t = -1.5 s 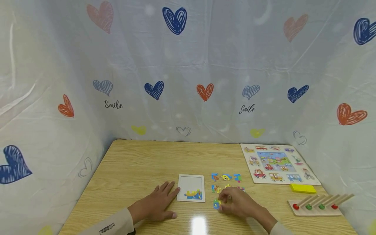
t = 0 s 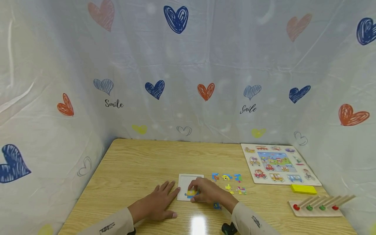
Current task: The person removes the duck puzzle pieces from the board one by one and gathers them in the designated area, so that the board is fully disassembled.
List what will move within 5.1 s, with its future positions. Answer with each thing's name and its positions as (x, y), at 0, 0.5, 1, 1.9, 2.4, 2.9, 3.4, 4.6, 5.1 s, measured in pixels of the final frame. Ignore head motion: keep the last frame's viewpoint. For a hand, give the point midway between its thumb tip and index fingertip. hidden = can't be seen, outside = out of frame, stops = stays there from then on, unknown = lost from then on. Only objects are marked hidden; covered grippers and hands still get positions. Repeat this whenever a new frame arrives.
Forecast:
yellow and blue duck belly puzzle piece: (190, 195) (190, 194) (190, 193) (190, 192) (196, 186) (220, 187) (230, 196) (231, 205) (230, 206)
right hand: (189, 197) (187, 196) (187, 196) (185, 196) (192, 188) (213, 189) (226, 198) (230, 207) (224, 199)

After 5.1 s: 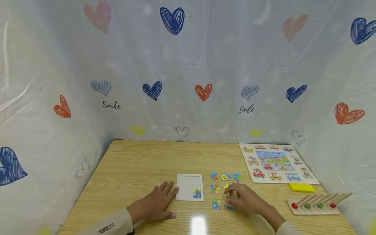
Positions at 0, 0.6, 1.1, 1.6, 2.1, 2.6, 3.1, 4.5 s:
blue and yellow corner puzzle piece: (197, 194) (197, 194) (197, 193) (197, 193) (197, 193) (197, 193) (197, 191) (247, 203)
right hand: (223, 199) (195, 195) (195, 195) (195, 195) (195, 194) (194, 194) (194, 190) (245, 201)

